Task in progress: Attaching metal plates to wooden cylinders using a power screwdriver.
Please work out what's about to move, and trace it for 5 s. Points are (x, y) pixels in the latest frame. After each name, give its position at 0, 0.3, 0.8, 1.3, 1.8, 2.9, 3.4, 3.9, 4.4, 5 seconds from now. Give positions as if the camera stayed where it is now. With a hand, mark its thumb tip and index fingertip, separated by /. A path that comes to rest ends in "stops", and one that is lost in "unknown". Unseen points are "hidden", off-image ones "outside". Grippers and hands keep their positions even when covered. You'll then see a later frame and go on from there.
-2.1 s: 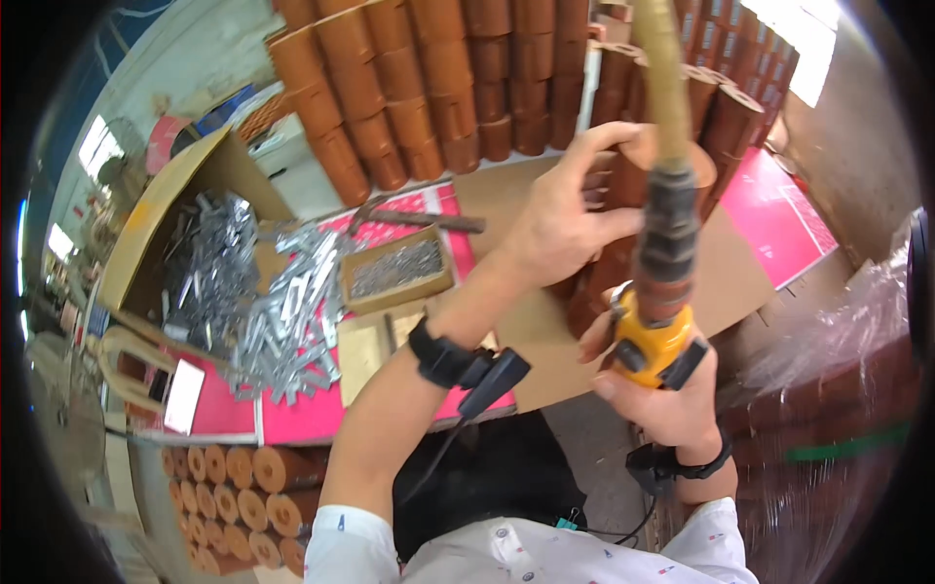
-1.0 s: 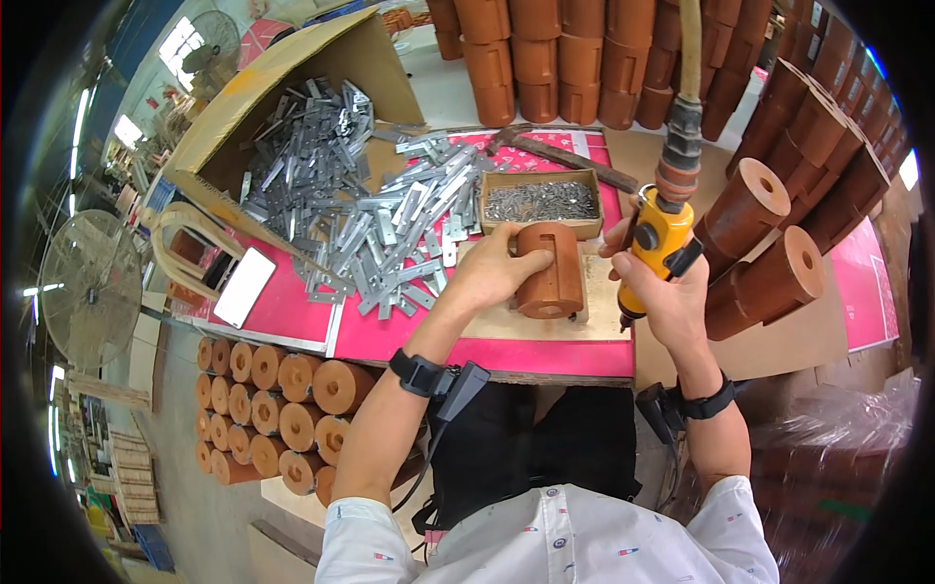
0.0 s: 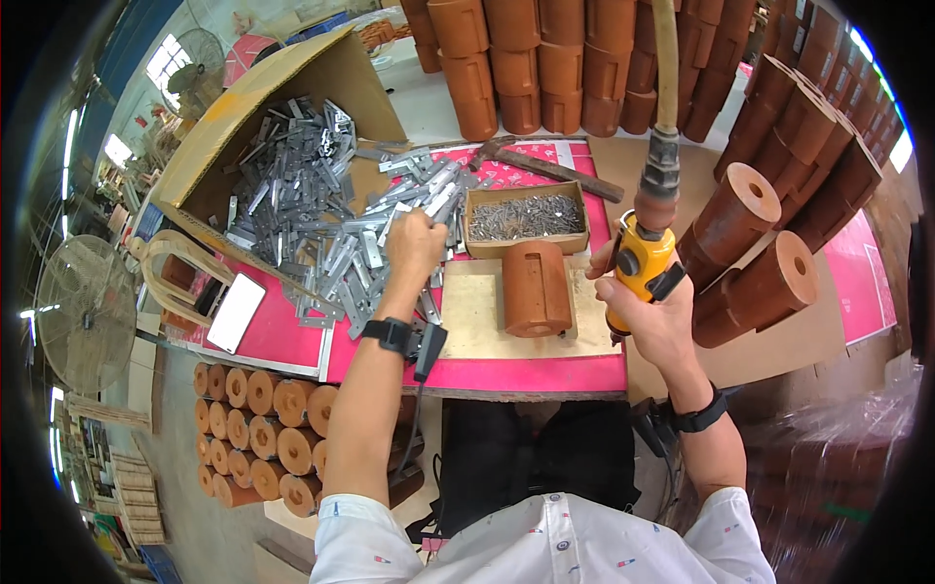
yellow power screwdriver: (640, 270) (646, 277) (644, 278) (640, 271) (633, 245) (621, 173) (615, 155) (581, 133) (558, 126) (555, 126)
silver metal plate: hidden (481, 232) (541, 297) (539, 302) (538, 284) stops
left hand: (437, 226)/(425, 226) (464, 254)/(459, 237) (544, 340)/(535, 303) (548, 345)/(535, 288) (545, 319)/(531, 259) (521, 217)/(520, 214) (511, 207)/(511, 204) (520, 271)/(525, 254) (528, 276)/(526, 244) (530, 271)/(529, 246)
right hand: (600, 287)/(613, 228) (604, 289)/(618, 247) (599, 294)/(616, 244) (596, 291)/(614, 238) (588, 266)/(602, 218) (576, 186)/(591, 158) (570, 165)/(584, 141) (526, 142)/(541, 126) (507, 131)/(518, 116) (507, 131)/(512, 117)

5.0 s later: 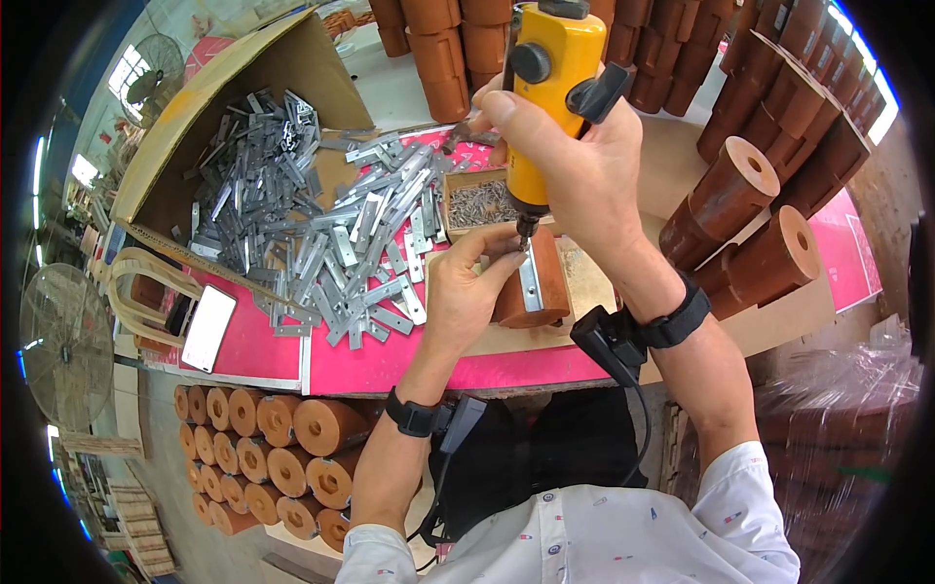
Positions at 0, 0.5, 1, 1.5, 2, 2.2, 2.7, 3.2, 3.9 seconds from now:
yellow power screwdriver: (549, 95) (530, 102) (525, 101) (519, 104) (513, 110) (513, 110) (515, 108) (507, 111) (523, 120)
left hand: (517, 257)/(514, 231) (518, 257)/(513, 234) (516, 260)/(511, 239) (516, 266)/(506, 238) (538, 324)/(506, 230) (540, 321)/(493, 222) (541, 322)/(493, 222) (542, 320)/(503, 228) (542, 323)/(493, 224)
right hand: (494, 101)/(497, 87) (474, 127)/(499, 81) (468, 136)/(500, 77) (464, 141)/(494, 79) (459, 152)/(495, 78) (462, 150)/(494, 77) (459, 155)/(489, 81) (455, 154)/(489, 77) (466, 156)/(499, 93)

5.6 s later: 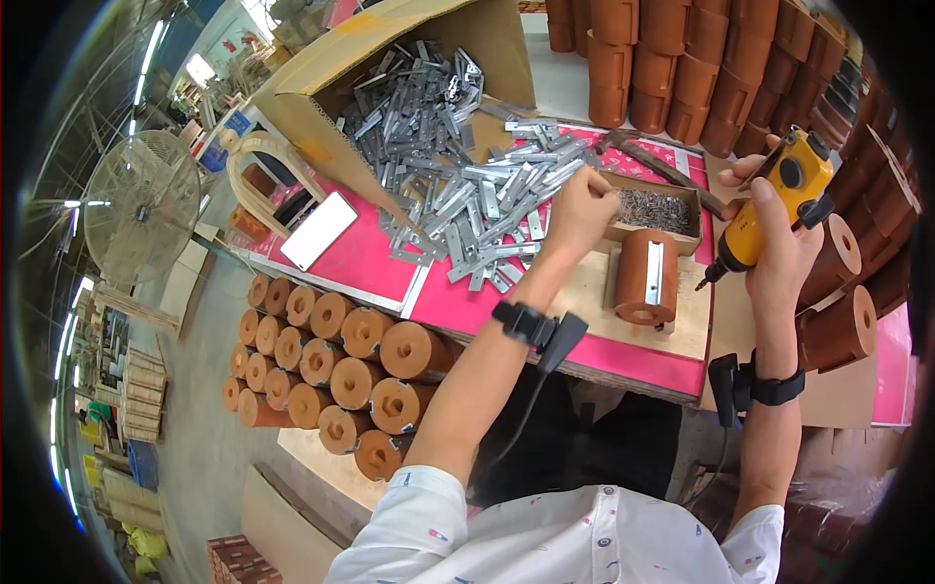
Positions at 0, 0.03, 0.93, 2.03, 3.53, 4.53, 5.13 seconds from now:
yellow power screwdriver: (774, 201) (776, 202) (738, 168) (712, 156) (700, 172) (785, 261) (757, 251)
grooved brown wooden cylinder: (646, 277) (646, 277) (646, 277) (646, 277) (645, 283) (666, 277) (658, 279)
left hand: (613, 195)/(607, 193) (613, 204)/(609, 200) (637, 295)/(641, 267) (639, 284)/(640, 261) (646, 325)/(635, 226) (638, 317)/(663, 247) (620, 309)/(635, 229)
right hand: (756, 181)/(755, 154) (758, 182)/(760, 151) (697, 157)/(702, 141) (671, 163)/(688, 129) (654, 184)/(682, 153) (754, 258)/(769, 217) (722, 249)/(738, 216)

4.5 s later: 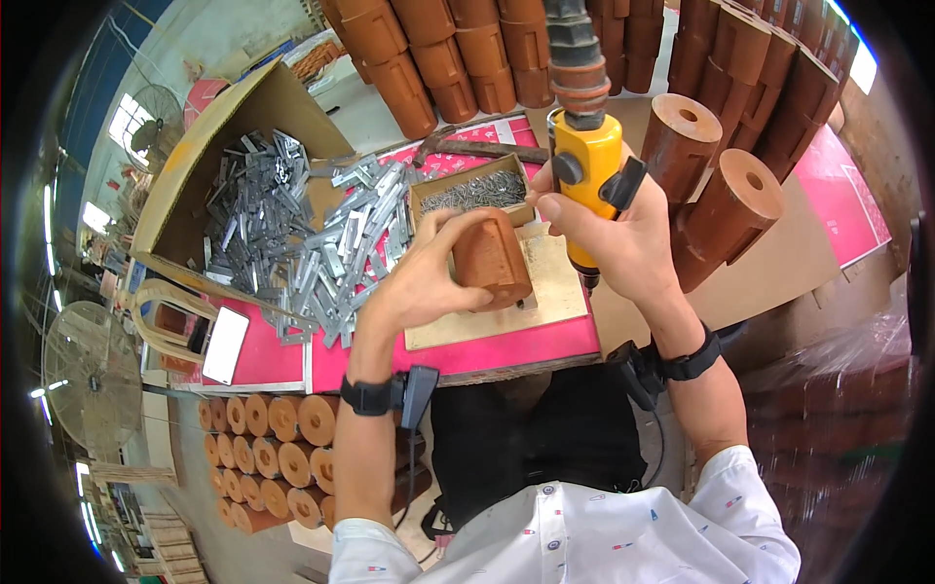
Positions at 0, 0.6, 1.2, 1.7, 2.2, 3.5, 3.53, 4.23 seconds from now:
yellow power screwdriver: (589, 182) (555, 189) (566, 190) (562, 190) (555, 185) (526, 144) (526, 144) (498, 129)
silver metal plate: hidden hidden hidden (437, 238) (486, 273) stops
left hand: (491, 307)/(491, 229) (475, 307)/(457, 226) (366, 252)/(358, 247) (437, 253)/(437, 229) (509, 320)/(508, 302) (467, 204)/(468, 205) (465, 203)/(467, 203) (451, 251)/(451, 251)
right hand: (542, 203)/(548, 148) (510, 211)/(518, 166) (524, 214)/(532, 173) (522, 210)/(531, 167) (515, 210)/(522, 168) (480, 170)/(494, 136) (480, 169)/(495, 137) (449, 153)/(464, 123)

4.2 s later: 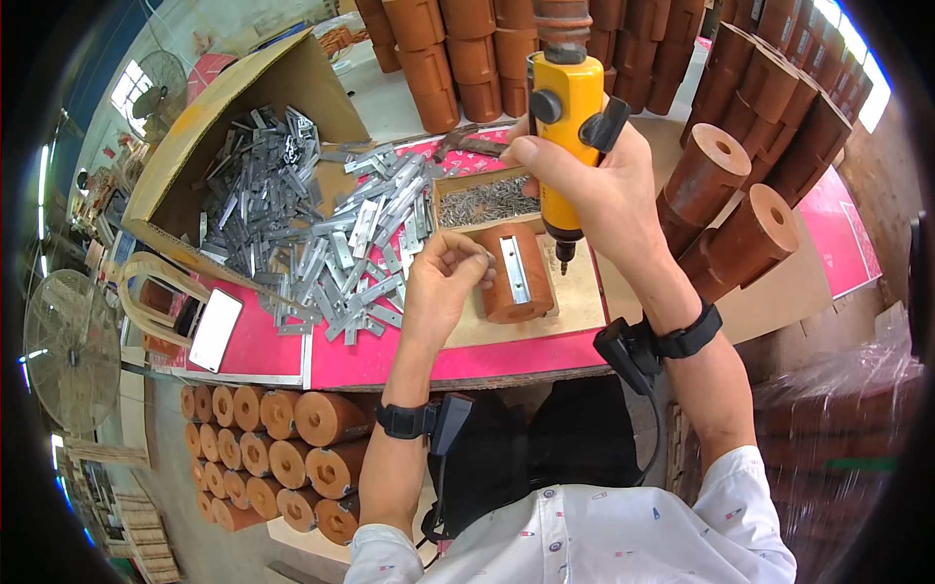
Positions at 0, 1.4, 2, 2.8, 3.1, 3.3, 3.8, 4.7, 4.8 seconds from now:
yellow power screwdriver: (565, 134) (522, 104) (504, 101) (504, 112) (501, 117) (509, 118) (511, 128) (525, 131) (530, 132)
left hand: (477, 251)/(477, 251) (508, 267)/(503, 235) (502, 254)/(496, 225) (506, 260)/(495, 233) (530, 322)/(495, 222) (537, 320)/(489, 213) (536, 321)/(488, 214) (487, 214)/(491, 208) (487, 219)/(491, 210)
right hand: (516, 150)/(526, 122) (469, 120)/(488, 100) (456, 120)/(480, 77) (457, 138)/(484, 87) (453, 150)/(483, 87) (456, 151)/(488, 89) (464, 159)/(488, 106) (488, 135)/(491, 121) (493, 136)/(497, 121)

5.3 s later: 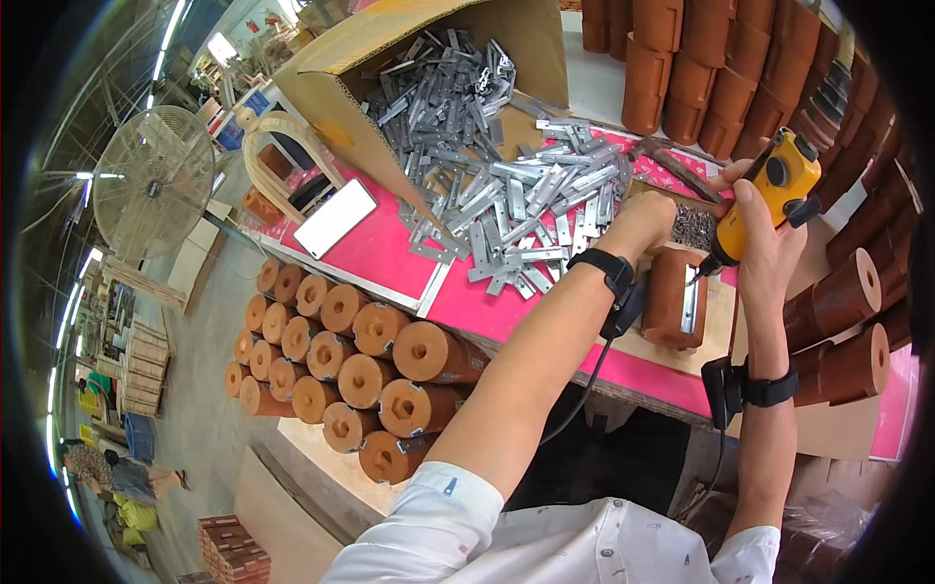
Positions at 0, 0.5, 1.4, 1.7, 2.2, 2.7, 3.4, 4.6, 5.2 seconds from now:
yellow power screwdriver: (765, 196) (771, 195) (792, 203) (791, 202) (769, 186) (764, 187) (763, 197) (809, 248) (795, 268)
left hand: (655, 227)/(658, 225) (666, 202)/(663, 198) (670, 315)/(677, 280) (671, 317)/(679, 283) (669, 307)/(674, 282) (667, 308)/(670, 283) (668, 347)/(678, 249) (683, 331)/(704, 259) (645, 338)/(670, 258)
right hand: (739, 180)/(741, 168) (737, 179)/(741, 168) (759, 191)/(756, 171) (760, 194)/(763, 171) (734, 192)/(746, 155) (727, 197)/(748, 151) (718, 209)/(754, 155) (777, 252)/(791, 208) (765, 268)/(782, 232)

